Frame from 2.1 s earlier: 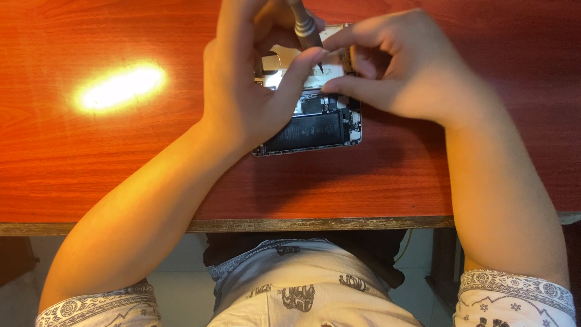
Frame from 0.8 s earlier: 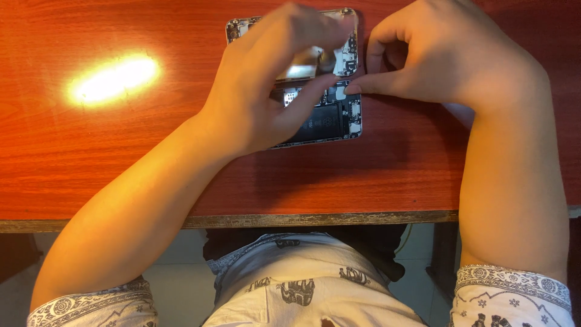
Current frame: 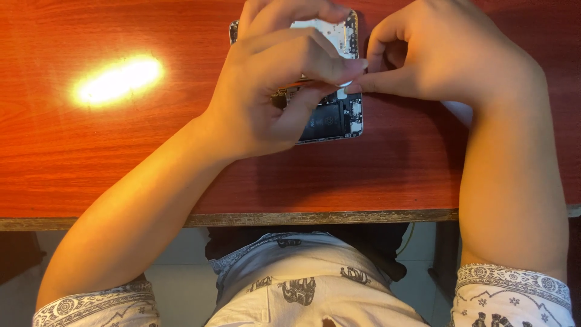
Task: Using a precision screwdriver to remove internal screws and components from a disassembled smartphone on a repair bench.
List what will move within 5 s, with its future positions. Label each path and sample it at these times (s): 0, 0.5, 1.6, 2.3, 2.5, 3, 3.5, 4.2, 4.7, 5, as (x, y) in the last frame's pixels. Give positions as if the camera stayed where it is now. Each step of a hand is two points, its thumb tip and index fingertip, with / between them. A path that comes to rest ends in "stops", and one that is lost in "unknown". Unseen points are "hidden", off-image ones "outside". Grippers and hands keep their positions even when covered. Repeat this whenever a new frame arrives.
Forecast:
silver precision screwdriver: (345, 81) (333, 77) (305, 10) (304, 13) (304, 14) (296, 16) (297, 20) (291, 18) (284, 10) (290, 19)
left hand: (337, 65)/(347, 80) (349, 78)/(364, 56) (313, 28)/outside (319, 33)/outside (317, 35)/(281, 3) (294, 16)/outside (284, 12)/outside (293, 23)/outside (299, 24)/outside (308, 35)/(278, 9)
right hand: (349, 90)/(394, 84) (351, 86)/(405, 79) (339, 58)/(338, 45) (325, 56)/(334, 54) (324, 58)/(333, 51) (354, 44)/(362, 44) (351, 83)/(384, 82) (354, 100)/(392, 88) stops

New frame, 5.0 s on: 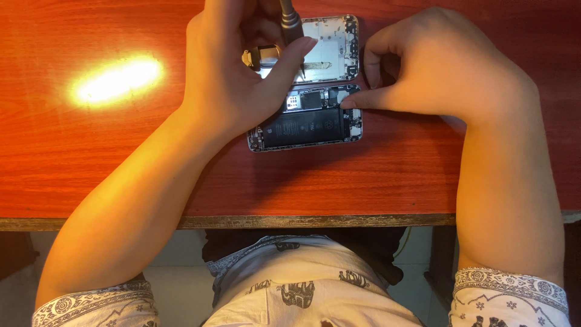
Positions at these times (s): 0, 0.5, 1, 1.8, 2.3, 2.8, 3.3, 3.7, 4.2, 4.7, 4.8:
silver precision screwdriver: (291, 25) (295, 40) (301, 52) (302, 88) (311, 92) (311, 67) (291, 33) (302, 48) (291, 31) (298, 30) (299, 31)
left hand: (309, 40)/(280, 14) (312, 57)/(290, 20) (310, 70)/(304, 24) (321, 84)/(309, 85) (312, 82)/(313, 90) (311, 81)/(333, 33) (305, 51)/(281, 27) (310, 70)/(289, 40) (308, 51)/(278, 29) (312, 50)/(272, 13) (315, 52)/(278, 14)
right hand: (353, 106)/(391, 91) (349, 107)/(390, 95) (350, 104)/(392, 94) (354, 105)/(392, 92) (350, 106)/(389, 93) (354, 105)/(389, 92) (353, 106)/(385, 96) (353, 107)/(388, 96) (348, 109)/(379, 94) (318, 91)/(325, 86) (320, 90)/(326, 87)

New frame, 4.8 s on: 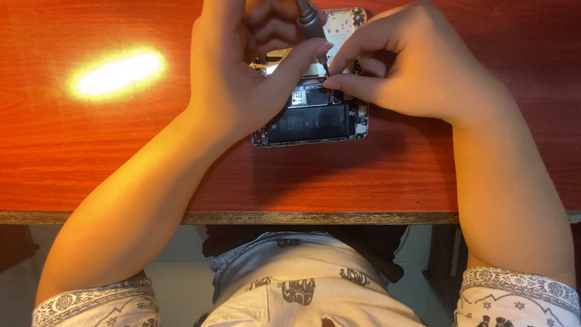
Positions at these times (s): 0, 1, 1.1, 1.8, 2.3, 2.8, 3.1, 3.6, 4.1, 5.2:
silver precision screwdriver: (310, 23) (363, 113) (365, 113) hidden hidden hidden hidden hidden (369, 104) (320, 16)
left hand: (325, 45)/(289, 5) (364, 129)/(379, 86) (365, 131)/(381, 89) (375, 134)/(395, 116) (378, 128)/(394, 161) (374, 140)/(396, 168) (391, 141)/(394, 160) (377, 130)/(393, 154) (363, 114)/(391, 69) (325, 32)/outside
right hand: (328, 85)/(334, 82) (378, 109)/(408, 100) (373, 107)/(408, 98) (384, 99)/(390, 102) (366, 110)/(402, 98) (384, 110)/(413, 96) (389, 101)/(394, 103) (382, 107)/(399, 100) (364, 109)/(401, 100) (339, 66)/(347, 61)

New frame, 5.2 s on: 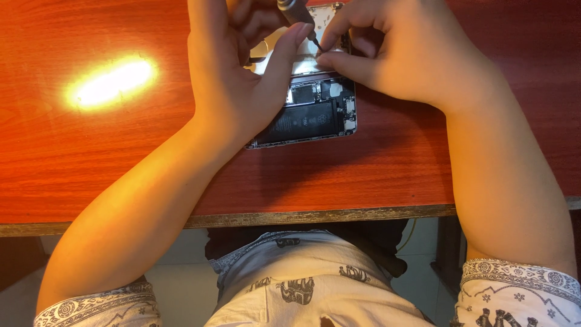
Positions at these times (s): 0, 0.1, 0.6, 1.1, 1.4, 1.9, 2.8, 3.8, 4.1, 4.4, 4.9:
silver precision screwdriver: (295, 12) (295, 12) (301, 18) (293, 15) (331, 73) (344, 77) hidden hidden hidden hidden (345, 103)
left hand: (304, 28)/outside (303, 29)/outside (308, 38)/outside (284, 9)/outside (341, 94)/(330, 37) (347, 97)/(355, 42) (357, 88)/(372, 116) (368, 94)/(372, 119) (378, 117)/(369, 132) (343, 84)/(355, 113) (348, 117)/(361, 66)
right hand: (324, 61)/(332, 56) (320, 61)/(330, 57) (323, 62)/(333, 57) (352, 70)/(368, 59) (352, 89)/(383, 86) (351, 87)/(381, 85) (371, 95)/(386, 86) (370, 97)/(385, 88) (372, 89)/(392, 82) (365, 96)/(395, 86) (365, 85)/(382, 85)

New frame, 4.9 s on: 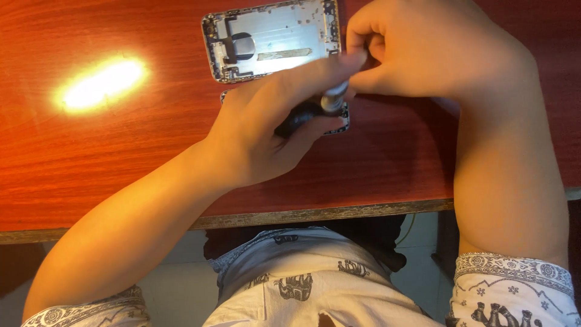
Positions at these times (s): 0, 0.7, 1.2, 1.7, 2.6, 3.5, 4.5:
silver precision screwdriver: (333, 99) (340, 106) hidden hidden (260, 11) (275, 0) (251, 22)
left hand: (338, 113)/(346, 59) (343, 126)/(356, 75) (351, 123)/(370, 152) (352, 123)/(378, 146) outside/(254, 11) (287, 20)/outside (269, 44)/(234, 5)
right hand: (356, 79)/(374, 79) (359, 88)/(372, 77) (368, 89)/(366, 79) (376, 81)/(368, 77) (337, 84)/(372, 72) (294, 43)/(310, 42) (331, 25)/(339, 16)

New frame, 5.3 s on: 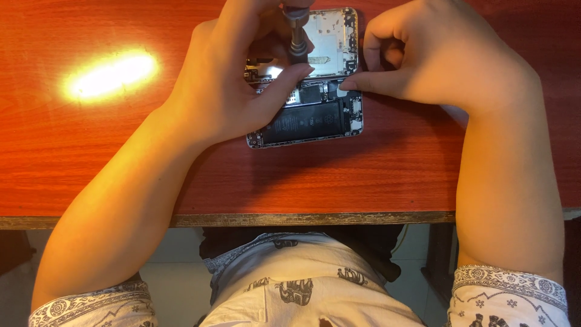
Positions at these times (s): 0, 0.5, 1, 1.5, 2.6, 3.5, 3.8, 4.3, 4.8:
silver precision screwdriver: (299, 45) (294, 36) (296, 36) (299, 38) (299, 37) (297, 33) (295, 34) (291, 31) (294, 39)
left hand: (303, 68)/(291, 14) (309, 59)/outside (311, 62)/(279, 0) (315, 65)/outside (315, 63)/outside (313, 61)/outside (311, 61)/outside (308, 58)/(272, 8) (306, 61)/(284, 15)
right hand: (347, 90)/(396, 81) (318, 93)/(318, 73) (314, 85)/(320, 78) (314, 87)/(318, 77) (315, 85)/(321, 77) (317, 86)/(322, 76) (315, 86)/(323, 78) (321, 93)/(320, 71) (352, 100)/(391, 91)

